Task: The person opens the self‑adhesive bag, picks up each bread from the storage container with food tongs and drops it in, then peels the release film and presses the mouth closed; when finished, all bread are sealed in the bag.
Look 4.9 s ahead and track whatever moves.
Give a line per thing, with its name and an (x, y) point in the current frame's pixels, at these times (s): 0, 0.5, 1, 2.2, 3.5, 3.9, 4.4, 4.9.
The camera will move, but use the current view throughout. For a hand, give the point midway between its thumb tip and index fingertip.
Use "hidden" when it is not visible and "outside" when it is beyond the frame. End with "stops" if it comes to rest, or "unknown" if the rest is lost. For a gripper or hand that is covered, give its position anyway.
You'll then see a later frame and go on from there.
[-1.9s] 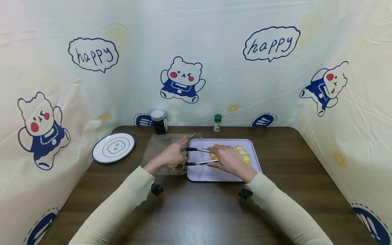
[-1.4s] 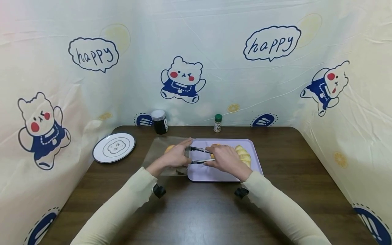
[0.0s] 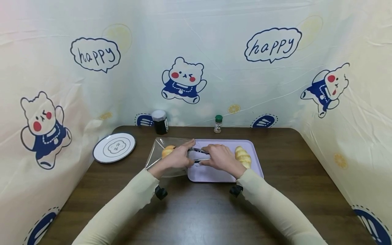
black-tipped metal tongs: (197, 155) (199, 157) (208, 155) (242, 150) (240, 148) (232, 148) (223, 152) (221, 154)
round golden croissant: (168, 152) (166, 157) (164, 162) stops
round golden croissant: (217, 154) (217, 154) (217, 154) (217, 154) (213, 147) (204, 148) (194, 155) (194, 157)
left hand: (189, 152) (184, 151) (180, 151) stops
right hand: (195, 157) (198, 158) (208, 156) (243, 152) (244, 150) (238, 150) (228, 154) (225, 154)

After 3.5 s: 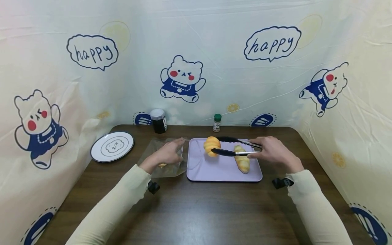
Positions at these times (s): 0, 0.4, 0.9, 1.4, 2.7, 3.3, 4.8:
black-tipped metal tongs: (239, 147) (232, 148) (222, 152) (221, 153) (210, 153) (204, 155) (218, 153)
round golden croissant: (212, 146) (203, 148) (193, 154) (193, 157) (187, 155) (181, 158) (177, 160)
right hand: (243, 149) (237, 150) (227, 153) (224, 153) (212, 154) (206, 156) (221, 154)

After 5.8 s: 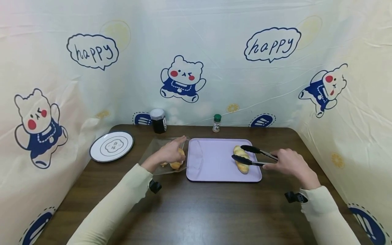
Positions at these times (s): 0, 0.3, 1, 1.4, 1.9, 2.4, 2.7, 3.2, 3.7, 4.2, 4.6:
black-tipped metal tongs: (258, 157) (253, 154) (246, 150) (253, 157) (257, 158) (255, 159) (254, 158) (249, 155) (243, 156) (237, 160) (224, 160)
long pale ridged bread: (241, 159) (238, 158) (230, 153) (230, 153) (230, 151) (229, 151) (228, 151) (220, 146) (212, 148) (205, 154) (195, 153)
right hand: (261, 164) (257, 158) (250, 153) (256, 162) (259, 164) (258, 164) (257, 164) (254, 159) (248, 160) (242, 163) (228, 164)

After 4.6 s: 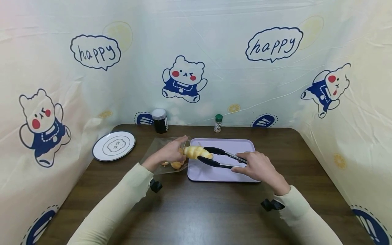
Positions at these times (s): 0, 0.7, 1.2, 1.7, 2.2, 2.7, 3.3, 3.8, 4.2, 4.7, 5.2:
black-tipped metal tongs: (225, 160) (221, 158) (221, 158) (220, 158) (218, 159) (215, 159) (212, 157) (218, 163) (218, 163) (215, 157) (211, 155)
long pale ridged bread: (197, 153) (193, 150) (193, 150) (192, 151) (192, 151) (190, 151) (189, 151) (189, 151) (188, 152) (186, 148) (181, 146)
right hand: (230, 164) (225, 163) (225, 164) (223, 165) (221, 165) (216, 164) (213, 164) (219, 167) (219, 167) (217, 162) (212, 161)

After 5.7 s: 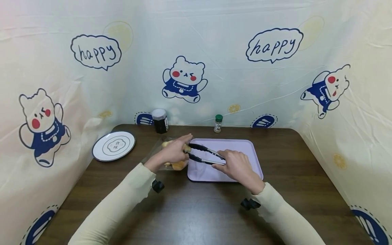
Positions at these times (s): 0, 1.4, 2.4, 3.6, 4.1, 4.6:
clear plastic bag: (168, 153) (169, 153) (169, 153) (176, 149) (185, 144) (192, 144)
black-tipped metal tongs: (209, 156) (263, 146) (273, 156) (275, 159) stops
round golden croissant: (179, 164) (179, 164) (179, 164) (180, 152) (188, 147) (195, 146)
left hand: (185, 146) (179, 143) (178, 143) (172, 130) (178, 123) (185, 123)
right hand: (210, 161) (259, 152) (270, 166) (258, 147) (229, 152) (199, 155)

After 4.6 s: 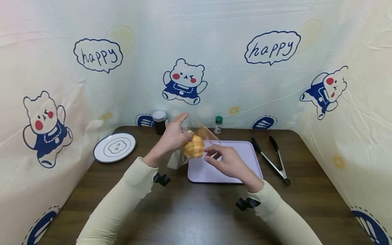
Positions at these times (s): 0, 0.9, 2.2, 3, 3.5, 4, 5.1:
clear plastic bag: (192, 144) (197, 144) (208, 146) (215, 152) (215, 152) (210, 139) (200, 144)
round golden croissant: hidden hidden (219, 157) (229, 157) (229, 156) (216, 146) hidden
round golden croissant: (194, 146) (198, 148) (213, 141) (217, 144) (218, 143) (216, 137) (206, 144)
long pale ridged bread: hidden hidden (202, 151) (209, 159) (210, 159) (204, 147) (194, 153)
left hand: (185, 124) (191, 124) (185, 123) (193, 137) (192, 136) (186, 122) (191, 119)
right hand: (199, 156) (195, 146) (215, 127) (221, 128) (225, 126) (232, 129) (231, 126)

